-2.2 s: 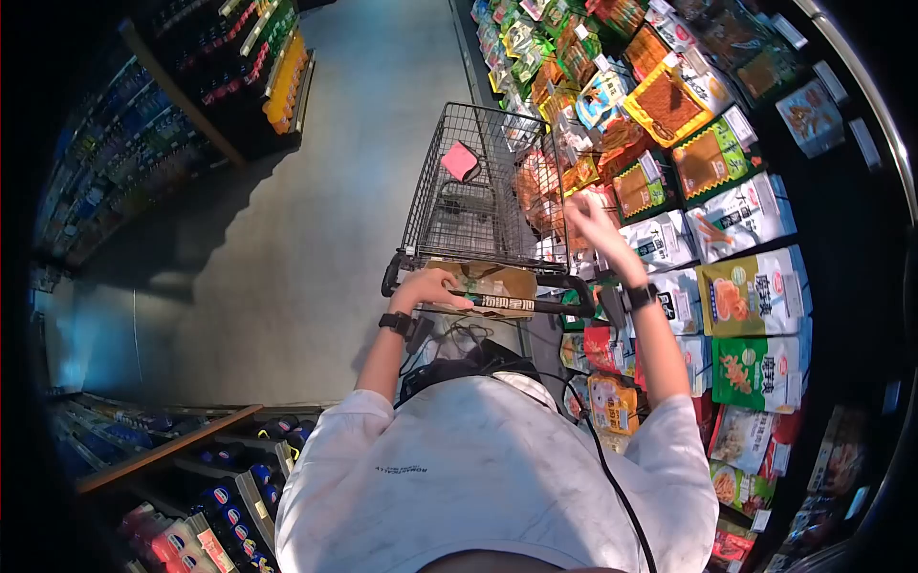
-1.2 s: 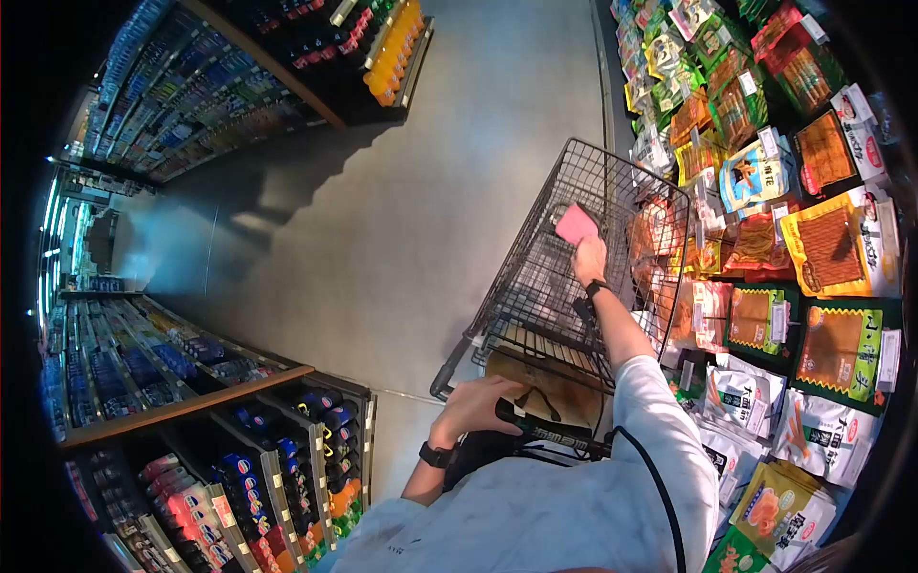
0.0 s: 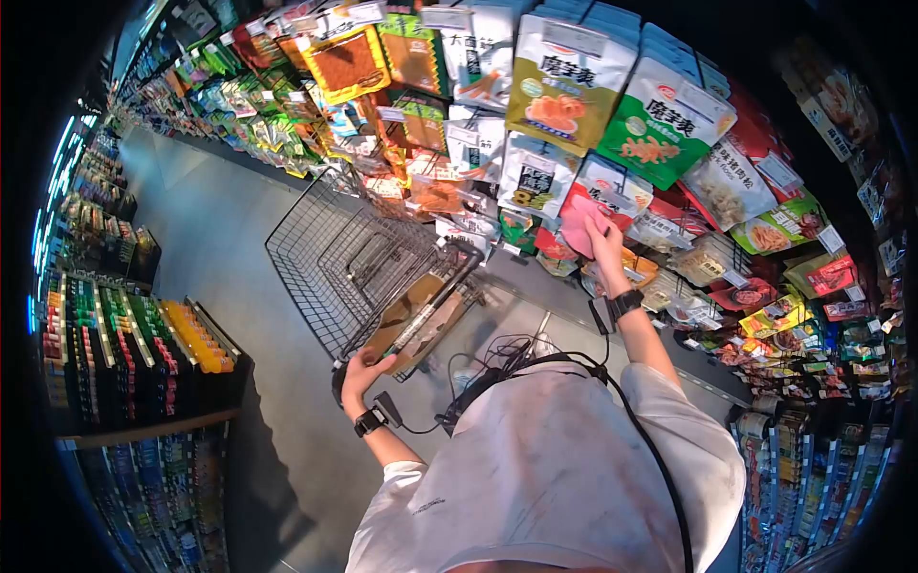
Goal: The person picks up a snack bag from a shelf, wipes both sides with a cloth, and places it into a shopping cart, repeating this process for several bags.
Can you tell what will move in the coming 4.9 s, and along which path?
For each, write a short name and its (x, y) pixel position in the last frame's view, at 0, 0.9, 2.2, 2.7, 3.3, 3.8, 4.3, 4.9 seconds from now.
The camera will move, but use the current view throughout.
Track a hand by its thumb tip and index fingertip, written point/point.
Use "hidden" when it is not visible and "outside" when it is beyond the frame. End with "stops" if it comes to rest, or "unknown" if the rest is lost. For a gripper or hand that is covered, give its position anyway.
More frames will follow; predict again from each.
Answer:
pink cloth: (585, 226) (607, 234) (534, 247) (535, 251) (527, 293) (554, 254) (569, 280) (579, 279)
red and white snack bag: (605, 201) (591, 212) (506, 284) (501, 292) (467, 220) (444, 211) (431, 216) (442, 228)
left hand: (392, 358)/(373, 350) (501, 292)/(491, 287) (535, 315)/(520, 278) (551, 326)/(542, 289) (468, 278)/(490, 249) (449, 267)/(469, 241) (511, 266)/(526, 227) (528, 262)/(543, 220)
right hand: (587, 218)/(588, 215) (620, 228)/(619, 224) (536, 279)/(531, 242) (547, 297)/(537, 271) (538, 340)/(517, 314) (556, 290)/(552, 247) (586, 302)/(574, 255) (605, 313)/(591, 277)

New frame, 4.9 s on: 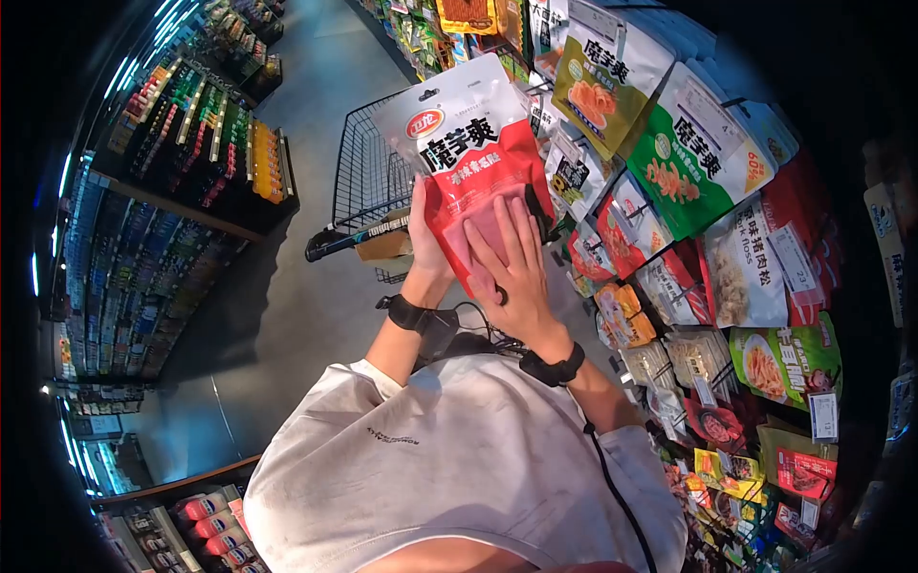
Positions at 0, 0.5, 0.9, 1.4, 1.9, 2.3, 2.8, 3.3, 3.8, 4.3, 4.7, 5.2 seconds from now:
pink cloth: (491, 241) (517, 156) (439, 159) (465, 151) (594, 245) (629, 262) (608, 263) (553, 252) (384, 195) (368, 158) (359, 188) (453, 151)
red and white snack bag: (470, 169) (506, 224) (467, 181) (406, 166) stops
red and white snack bag: (628, 226) (628, 226) (628, 226) (628, 226) (628, 226) (628, 226) (621, 231) (512, 245) (449, 219) (441, 223) (434, 157) (450, 160)
left hand: (413, 177)/(465, 159) (465, 176)/(502, 181) (330, 137)/(351, 125) (316, 148)/(330, 140) (408, 127)/(427, 126) (509, 183)/(522, 187) (487, 226)/(500, 231) (445, 244)/(467, 220) (380, 216)/(378, 166) (364, 208)/(365, 163) (333, 153)/(354, 148) (354, 150)/(374, 141)
right hand: (475, 275)/(469, 226) (501, 164)/(511, 125) (415, 161)/(422, 150) (455, 147)/(470, 140) (589, 242)/(602, 239) (627, 258)/(640, 261) (612, 261)/(613, 261) (551, 249)/(561, 231) (380, 214)/(375, 180) (364, 168)/(364, 140) (369, 220)/(341, 185) (420, 173)/(435, 155)

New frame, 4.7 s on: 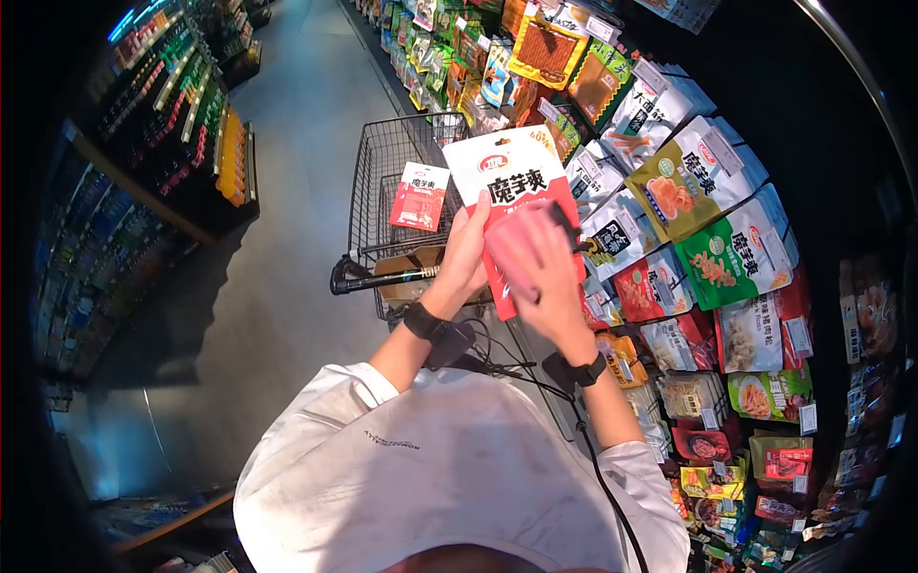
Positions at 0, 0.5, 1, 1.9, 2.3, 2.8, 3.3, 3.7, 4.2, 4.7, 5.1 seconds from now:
pink cloth: (525, 244) (603, 227) (588, 261) (682, 260) (653, 226) (549, 206) (492, 161) (578, 216) (663, 321) (651, 317) (649, 308)
red and white snack bag: (516, 208) (519, 211) (537, 206) (566, 235) (561, 279) (480, 208) (456, 172) (435, 211) stops
left hand: (482, 188)/(503, 189) (506, 193)/(519, 188) (576, 213)/(585, 206) (645, 241)/(643, 231) (637, 253)/(636, 268) (456, 142)/(473, 139) (414, 170)/(395, 161) (503, 175)/(510, 169) (603, 242)/(605, 240) (604, 279)/(602, 274) (576, 269)/(579, 266)
right hand: (523, 279)/(506, 234) (575, 241)/(574, 222) (574, 283)/(585, 240) (665, 288)/(678, 246) (662, 233)/(658, 224) (530, 205)/(528, 193) (480, 167)/(480, 164) (578, 218)/(580, 218) (661, 318)/(666, 312) (654, 314)/(657, 314) (652, 314)/(655, 316)

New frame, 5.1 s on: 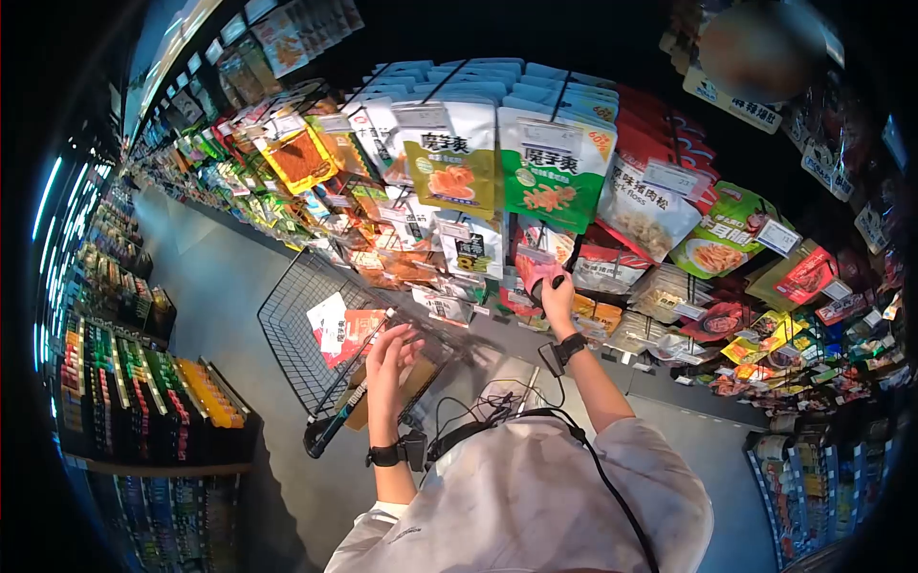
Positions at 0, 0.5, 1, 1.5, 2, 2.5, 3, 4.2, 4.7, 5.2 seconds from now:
pink cloth: (541, 272) (509, 329) (414, 322) (299, 357) (330, 323) (311, 358) (344, 339) (280, 389) (259, 349) (341, 347)
red and white snack bag: (542, 254) (510, 294) (410, 339) (376, 373) (390, 358) (347, 326) (359, 324) (387, 300) (419, 338) (388, 320)
left hand: (398, 339)/(407, 329) (392, 369)/(396, 354) (367, 393)/(365, 366) (331, 406)/(310, 370) (330, 402)/(327, 374) (277, 382)/(283, 363) (279, 388)/(286, 369) (276, 389)/(302, 353) (301, 382)/(322, 357) (281, 373)/(308, 345)
right hand: (547, 276)/(553, 272) (507, 328)/(514, 320) (408, 328)/(421, 302) (299, 372)/(290, 349) (322, 318)/(323, 322) (316, 382)/(300, 351) (334, 358)/(339, 336) (286, 412)/(266, 376) (259, 364)/(249, 329) (338, 358)/(334, 330)

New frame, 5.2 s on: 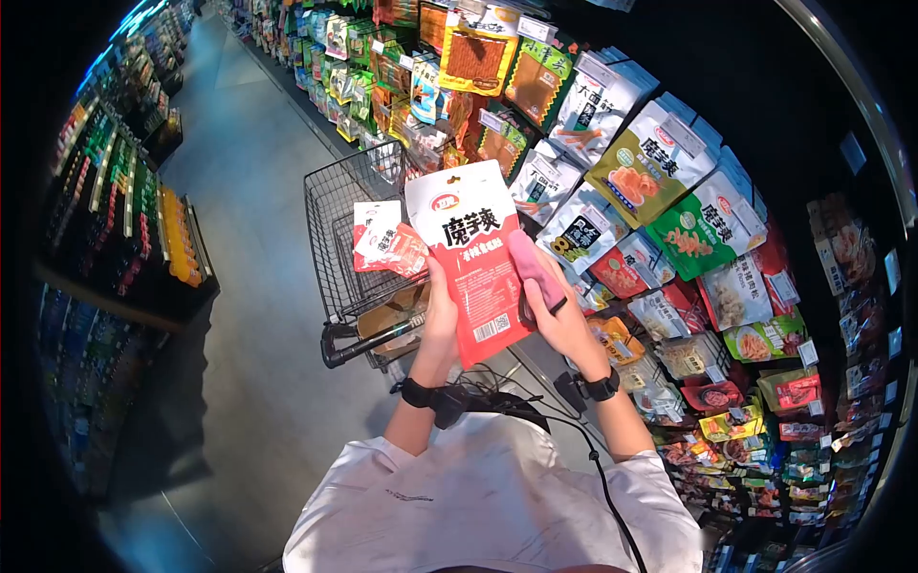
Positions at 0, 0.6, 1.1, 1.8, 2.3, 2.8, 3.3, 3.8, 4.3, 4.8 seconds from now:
pink cloth: (535, 269) (651, 255) (621, 284) (603, 246) (632, 299) (640, 302) (641, 318) (636, 320) (488, 315) (467, 321)
red and white snack bag: (473, 258) (508, 285) (520, 268) (380, 247) stops
red and white snack bag: (631, 268) (631, 268) (631, 268) (631, 268) (631, 268) (626, 271) (628, 296) (570, 318) (489, 336) (477, 379)
left hand: (430, 259)/(473, 245) (561, 270)/(571, 278) (603, 293)/(594, 289) (484, 216)/(493, 218) (521, 218)/(532, 219) (580, 268)/(584, 270) (586, 297)/(590, 299) (561, 340)/(556, 323) (491, 349)/(468, 301) (472, 379)/(461, 334)
right hand: (530, 280)/(529, 249) (635, 259)/(631, 253) (613, 288)/(608, 280) (600, 241)/(602, 236) (631, 293)/(633, 291) (638, 293)/(642, 289) (642, 317)/(638, 316) (631, 323)/(623, 315) (485, 339)/(477, 295) (458, 317)/(449, 321)

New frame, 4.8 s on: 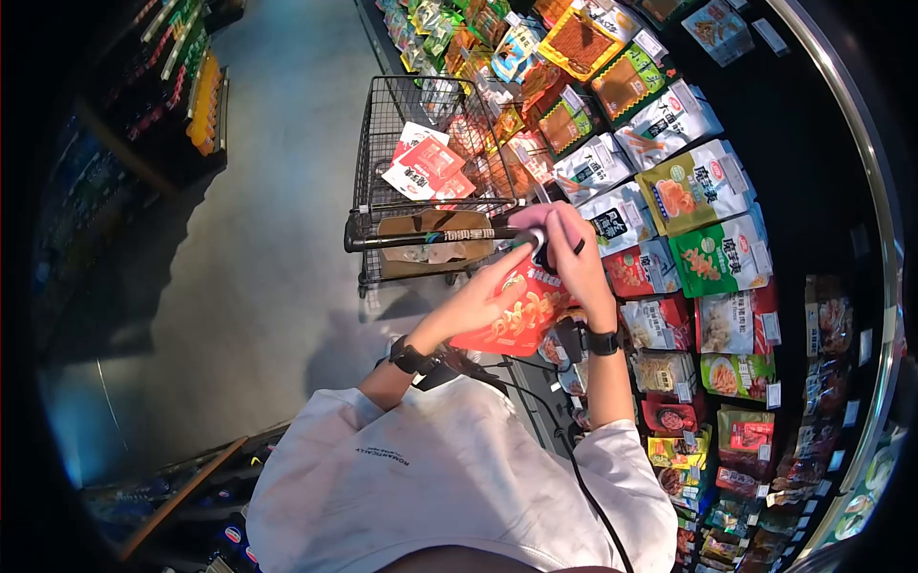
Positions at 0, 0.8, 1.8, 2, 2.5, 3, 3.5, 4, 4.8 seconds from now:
pink cloth: (551, 226) (531, 244) (567, 228) (547, 241) (571, 184) (563, 229) (569, 248) (647, 266) (617, 229)
red and white snack bag: (519, 294) (507, 181) (540, 190) (541, 186) (561, 248) (543, 230) (534, 197) (610, 219) (593, 171)
left hand: (524, 287)/(525, 244) (475, 182)/(497, 181) (475, 185)/(534, 173) (485, 192)/(526, 180) (523, 217)/(536, 207) (514, 208)/(540, 206) (507, 185)/(539, 184) (591, 192)/(596, 191) (602, 176)/(598, 177)
right hand: (547, 219)/(531, 222) (517, 279)/(516, 227) (548, 258)/(572, 210) (521, 273)/(549, 221) (557, 212)/(563, 166) (547, 260)/(560, 213) (560, 277)/(568, 237) (632, 265)/(636, 240) (609, 222)/(600, 216)

